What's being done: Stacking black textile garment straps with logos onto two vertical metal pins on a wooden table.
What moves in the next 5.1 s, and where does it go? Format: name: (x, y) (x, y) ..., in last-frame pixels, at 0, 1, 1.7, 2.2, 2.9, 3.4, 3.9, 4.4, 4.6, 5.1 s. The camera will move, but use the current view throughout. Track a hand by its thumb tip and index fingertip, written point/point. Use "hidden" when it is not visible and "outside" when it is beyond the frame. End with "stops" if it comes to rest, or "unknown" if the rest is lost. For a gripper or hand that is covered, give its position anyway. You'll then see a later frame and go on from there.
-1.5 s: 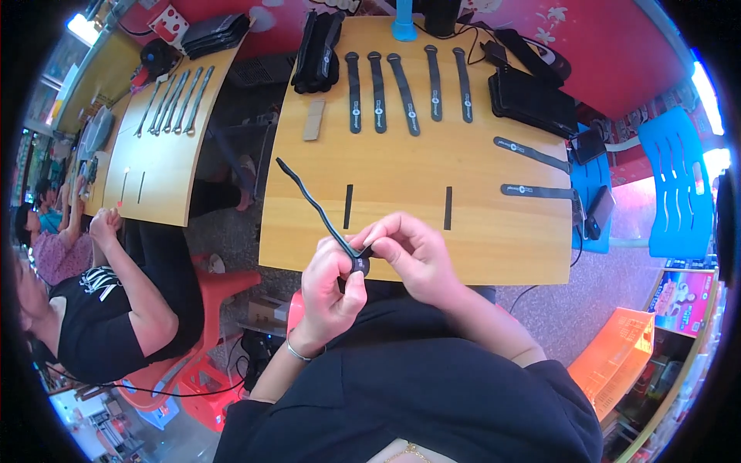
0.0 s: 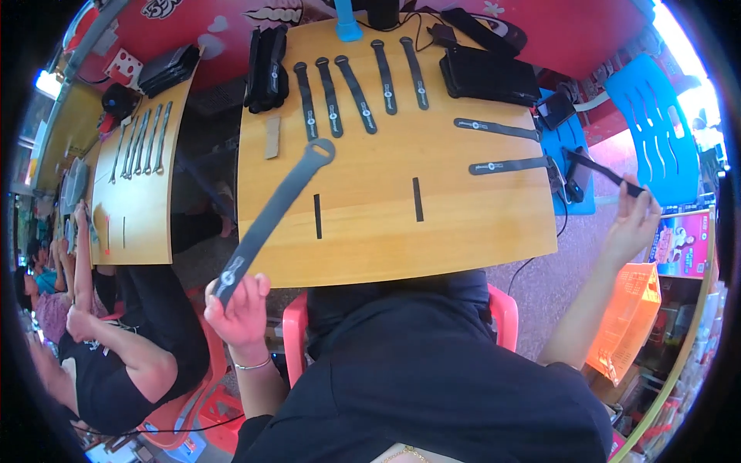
black logo strap: (273, 215) (356, 187) (329, 245) (329, 247) (321, 247) (305, 246) (300, 249) stops
black logo strap: (604, 171) (510, 205) stops
left hand: (208, 300)/(232, 312) (364, 273)/(360, 271) (357, 275)/(352, 272) (345, 274)/(352, 279) (353, 285)/(357, 282) (355, 282)/(354, 279) (351, 283)/(352, 283) (346, 279)/(346, 281) (345, 269)/(340, 279) (344, 271)/(337, 282)
right hand: (648, 193)/(641, 182) (370, 281)/(362, 241) (360, 276)/(353, 256) (359, 277)/(356, 262) (361, 282)/(361, 269) (362, 282)/(356, 269) (358, 282)/(353, 268) (354, 270)/(350, 265) (351, 273)/(348, 264) (354, 268)/(355, 261)

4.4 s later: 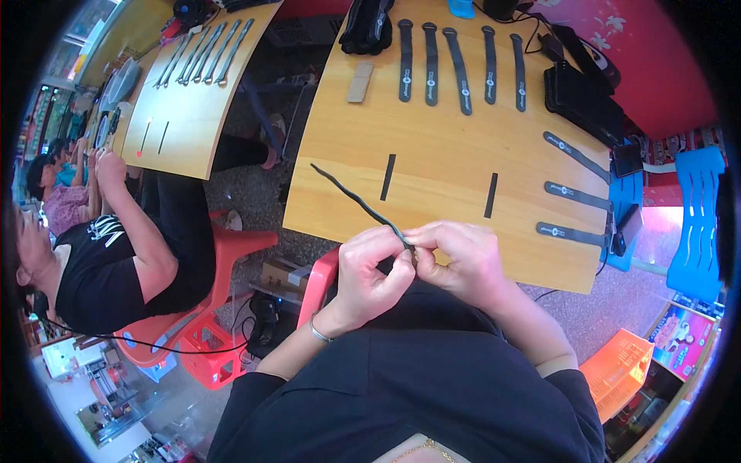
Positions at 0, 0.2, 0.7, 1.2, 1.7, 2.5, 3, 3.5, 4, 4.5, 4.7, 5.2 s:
black logo strap: (362, 204) (365, 205) (367, 201) (371, 202) (371, 197) (392, 224) (398, 240) (437, 255) (284, 192) (346, 179) (367, 174) (483, 206)
black logo strap: hidden hidden hidden hidden hidden hidden hidden (565, 200) (659, 238) (590, 260) (566, 260) (566, 260)
left hand: (408, 251)/(407, 254) (410, 241)/(399, 250) (408, 242)/(395, 252) (399, 257)/(407, 267) (411, 257)/(400, 265) (421, 270)/(428, 270) (403, 280)/(408, 278) (351, 288)/(345, 299) (235, 203)/(267, 247) (286, 194)/(314, 239) (293, 202)/(318, 243) (470, 277)/(446, 267)
right hand: (420, 246)/(420, 239) (415, 247)/(418, 237) (420, 243)/(427, 237) (411, 273)/(413, 252) (427, 243)/(433, 235) (419, 257)/(411, 219) (412, 262)/(398, 237) (640, 171)/(625, 159) (686, 272)/(688, 254) (564, 269)/(573, 252) (529, 261)/(544, 241) (476, 219)/(455, 220)

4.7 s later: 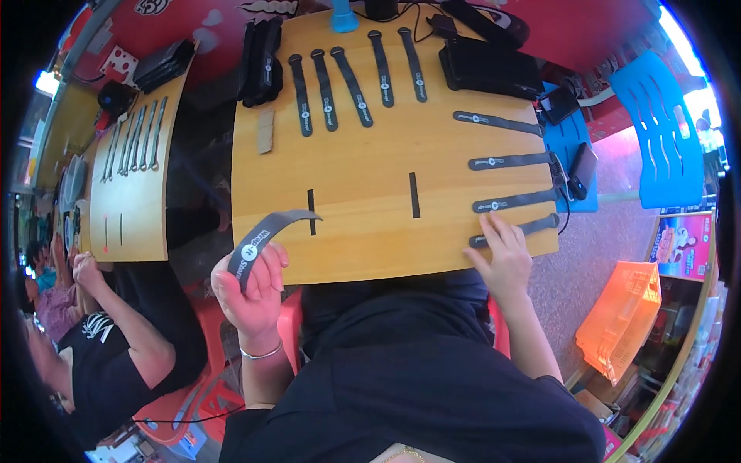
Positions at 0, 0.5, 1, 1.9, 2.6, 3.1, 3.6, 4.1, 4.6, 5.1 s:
black logo strap: (269, 228) (391, 217) (340, 246) (349, 196) (358, 181) stops
left hand: (211, 273)/(252, 297) (407, 285)/(380, 283) (302, 210)/(319, 194) (302, 200)/(305, 190) (303, 185)/(303, 180) stops
right hand: (479, 244)/(488, 220) (384, 233)/(368, 239) (387, 233)/(368, 278) (424, 179)/(421, 177) (427, 166)/(427, 162) (425, 168)/(428, 161) (424, 171)/(428, 162) (423, 172)/(425, 167) stops

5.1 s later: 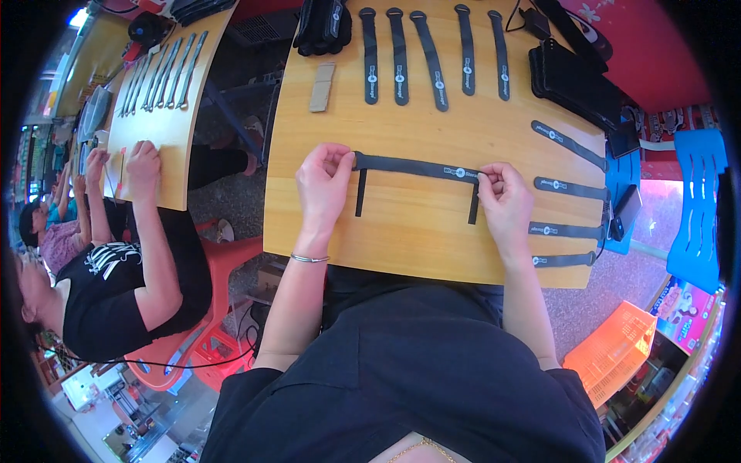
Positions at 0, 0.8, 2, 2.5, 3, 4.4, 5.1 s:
black logo strap: (559, 260) (559, 260) (559, 260) (559, 260) (559, 260) (416, 214) (421, 190)
left hand: (352, 153)/(349, 151) (352, 154)/(349, 152) (395, 195)/(397, 159) (407, 212)/(399, 162) (434, 212)/(427, 165) (401, 182)/(387, 179) (354, 173)/(356, 158)
right hand: (485, 175)/(489, 169) (486, 174)/(490, 168) (407, 217)/(422, 165) (439, 220)/(465, 169) (508, 215)/(523, 179) (440, 241)/(435, 224) (501, 188)/(487, 178)

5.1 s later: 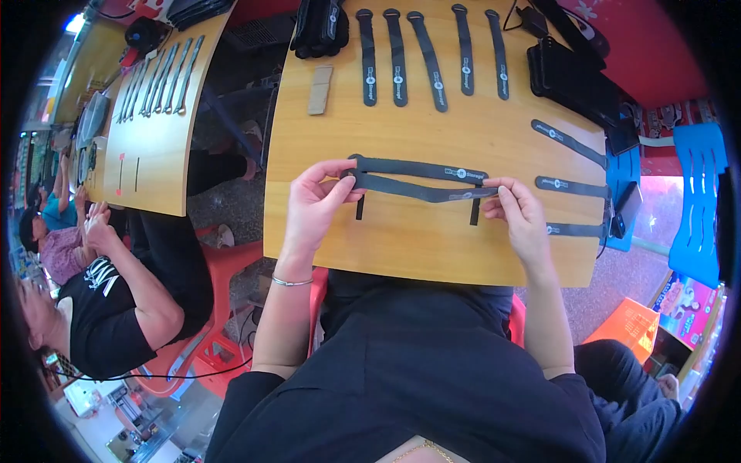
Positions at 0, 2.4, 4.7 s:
black logo strap: (421, 192) (418, 173) (419, 173)
right hand: (502, 188)/(488, 179) (490, 179)/(495, 173) (485, 179)/(492, 176)

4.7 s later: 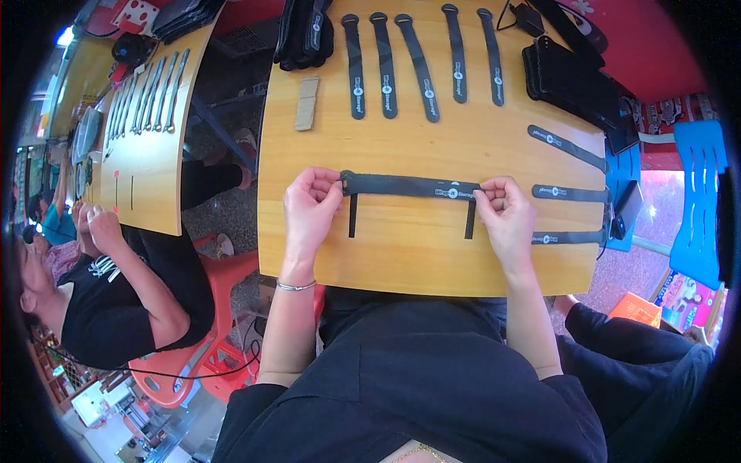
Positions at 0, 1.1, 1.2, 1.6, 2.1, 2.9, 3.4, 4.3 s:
black logo strap: (567, 237) (567, 237) (567, 237) (567, 237) (567, 237) (558, 226) (532, 259) (409, 193)
left hand: (341, 182)/(340, 175) (342, 181)/(338, 177) (338, 183)/(333, 178) (403, 225)/(398, 176) (409, 233)/(403, 177) (499, 285)/(523, 242) (523, 275)/(530, 213) (339, 192)/(339, 186)
right hand: (480, 190)/(488, 186) (482, 190)/(493, 181) (487, 188)/(497, 180) (408, 242)/(425, 181) (462, 236)/(490, 183) (605, 232)/(606, 228) (516, 284)/(554, 223) (488, 201)/(484, 186)

